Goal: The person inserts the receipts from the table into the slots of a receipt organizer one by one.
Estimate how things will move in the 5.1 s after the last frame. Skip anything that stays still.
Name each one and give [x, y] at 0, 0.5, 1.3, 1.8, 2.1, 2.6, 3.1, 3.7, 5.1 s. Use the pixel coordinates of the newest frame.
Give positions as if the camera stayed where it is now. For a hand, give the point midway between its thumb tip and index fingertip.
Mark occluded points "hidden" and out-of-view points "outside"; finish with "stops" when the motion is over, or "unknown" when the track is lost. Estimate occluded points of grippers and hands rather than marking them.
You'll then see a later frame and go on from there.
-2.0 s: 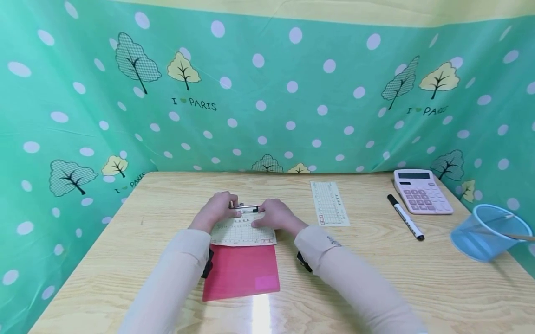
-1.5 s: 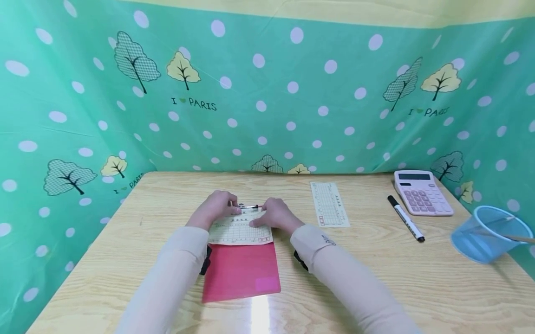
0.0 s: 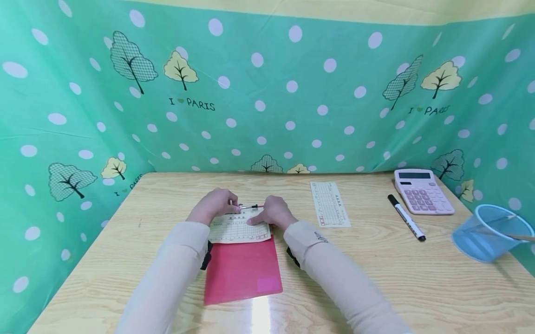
right hand: [252, 220] [251, 222] [251, 218] [257, 221] [258, 221] [258, 219] [260, 220] [262, 222] [267, 217]

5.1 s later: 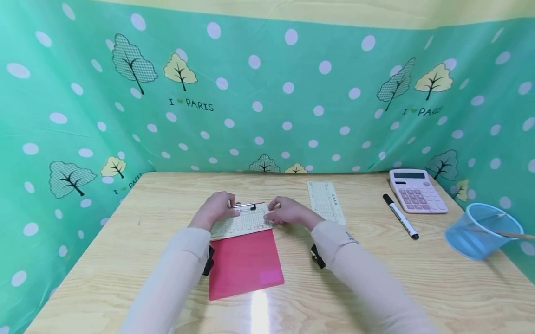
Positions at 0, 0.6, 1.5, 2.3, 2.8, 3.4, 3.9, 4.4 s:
paper receipt: [326, 202] [326, 202] [326, 203] [326, 200] [328, 202] [328, 197] [304, 187] [272, 229]
right hand: [264, 215] [316, 200] [334, 208] [334, 207] [340, 207] [342, 205] [323, 191] [289, 218]

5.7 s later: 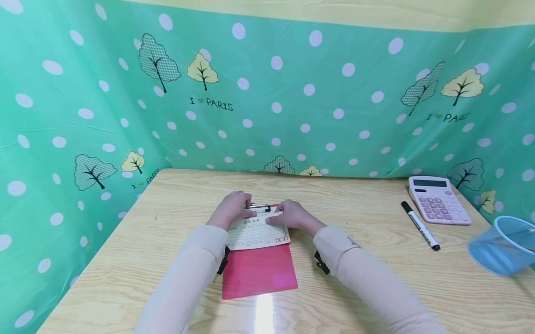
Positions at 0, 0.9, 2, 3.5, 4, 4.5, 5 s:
right hand: [268, 223] [267, 221] [268, 218] [278, 219] [277, 216] [277, 214] [268, 213]

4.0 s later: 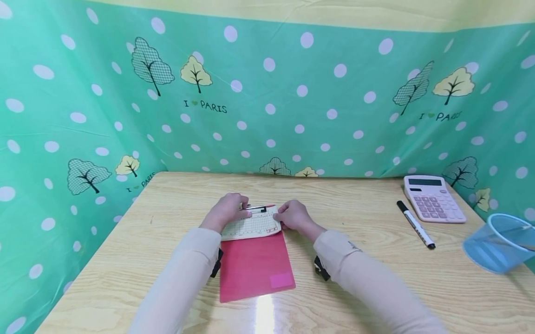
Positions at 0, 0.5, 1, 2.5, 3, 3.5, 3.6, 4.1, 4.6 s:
red clipboard: [255, 253] [255, 253] [255, 253] [255, 253] [249, 250] [268, 252] [272, 252] [291, 249] [305, 248]
paper receipt: [252, 225] [252, 224] [251, 225] [253, 223] [250, 222] [266, 223] [270, 224] [286, 222] [299, 221]
left hand: [243, 215] [244, 215] [244, 215] [238, 216] [230, 227] [247, 230] [251, 229] [269, 226] [282, 226]
right hand: [273, 217] [273, 215] [263, 215] [265, 223] [268, 226] [276, 234] [280, 235] [298, 234] [312, 234]

